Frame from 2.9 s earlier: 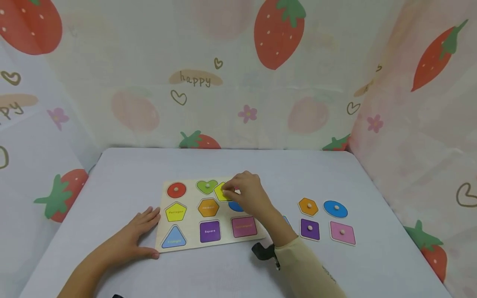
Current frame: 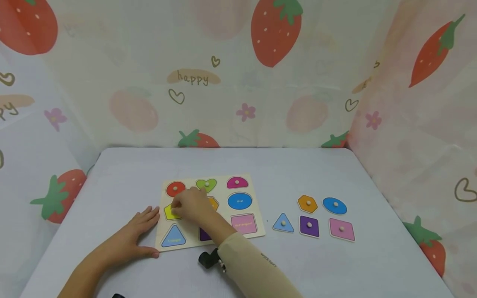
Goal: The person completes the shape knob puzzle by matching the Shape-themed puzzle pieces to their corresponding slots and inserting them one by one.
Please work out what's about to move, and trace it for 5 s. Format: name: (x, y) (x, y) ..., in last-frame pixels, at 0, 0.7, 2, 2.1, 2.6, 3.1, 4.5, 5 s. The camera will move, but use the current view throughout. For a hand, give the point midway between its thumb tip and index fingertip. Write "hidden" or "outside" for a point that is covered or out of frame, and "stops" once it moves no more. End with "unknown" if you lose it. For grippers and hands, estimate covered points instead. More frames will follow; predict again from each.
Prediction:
right hand: (174, 205) (174, 207) (229, 199) (234, 198) (263, 191) (288, 192) (300, 199) (300, 199)

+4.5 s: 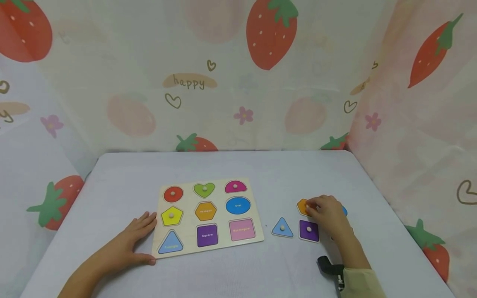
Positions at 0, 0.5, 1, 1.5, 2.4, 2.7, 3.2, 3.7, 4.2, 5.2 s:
orange hexagon puzzle piece: (306, 207) (306, 207) (305, 204) (293, 191) (237, 187) (220, 192) (208, 201) (203, 209) stops
right hand: (299, 202) (300, 202) (299, 198) (287, 188) (235, 183) (220, 188) (208, 197) (203, 204) stops

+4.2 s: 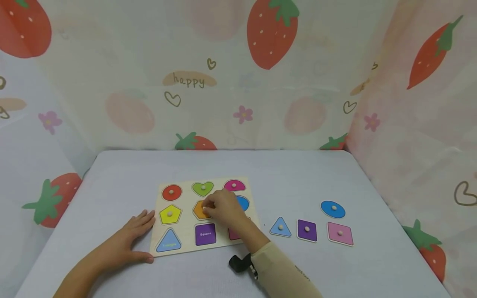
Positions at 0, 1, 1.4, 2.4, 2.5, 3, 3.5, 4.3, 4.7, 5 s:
right hand: (202, 204) (202, 204) (205, 200) (276, 178) (286, 181) (314, 187) (326, 195) (323, 204) stops

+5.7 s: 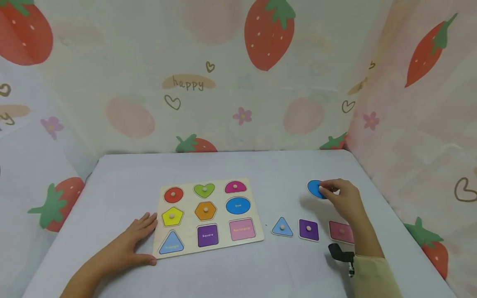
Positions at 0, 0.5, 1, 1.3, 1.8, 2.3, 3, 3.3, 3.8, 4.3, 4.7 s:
blue oval puzzle piece: (318, 189) (295, 176) (264, 178) (252, 182) (243, 190) (239, 198) (236, 204) stops
right hand: (312, 185) (290, 173) (262, 174) (250, 178) (241, 185) (236, 192) (234, 199) (234, 199) (234, 200) (234, 199) (242, 195)

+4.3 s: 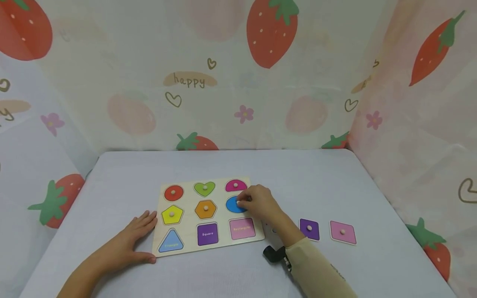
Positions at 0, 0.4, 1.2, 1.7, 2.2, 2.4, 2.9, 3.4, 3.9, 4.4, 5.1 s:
light blue triangle puzzle piece: (281, 228) (281, 228) (281, 228) (283, 227) (282, 227) (282, 227) (281, 228) (279, 222) (266, 209) (237, 208) (199, 217)
right hand: (235, 198) (243, 194) (271, 209) (276, 219) (276, 222) (275, 222) (276, 223) (273, 216) (259, 205) (234, 205) (200, 215)

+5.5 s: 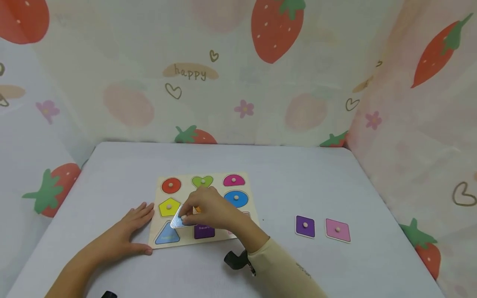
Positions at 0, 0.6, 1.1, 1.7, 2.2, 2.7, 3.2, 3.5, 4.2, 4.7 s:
light blue triangle puzzle piece: (180, 219) (168, 227) (165, 235) (165, 237) (163, 237) (165, 236) stops
right hand: (181, 214) (170, 220) (166, 227) (168, 231) (165, 231) (167, 229) (170, 228) (189, 217) (229, 205) (258, 203)

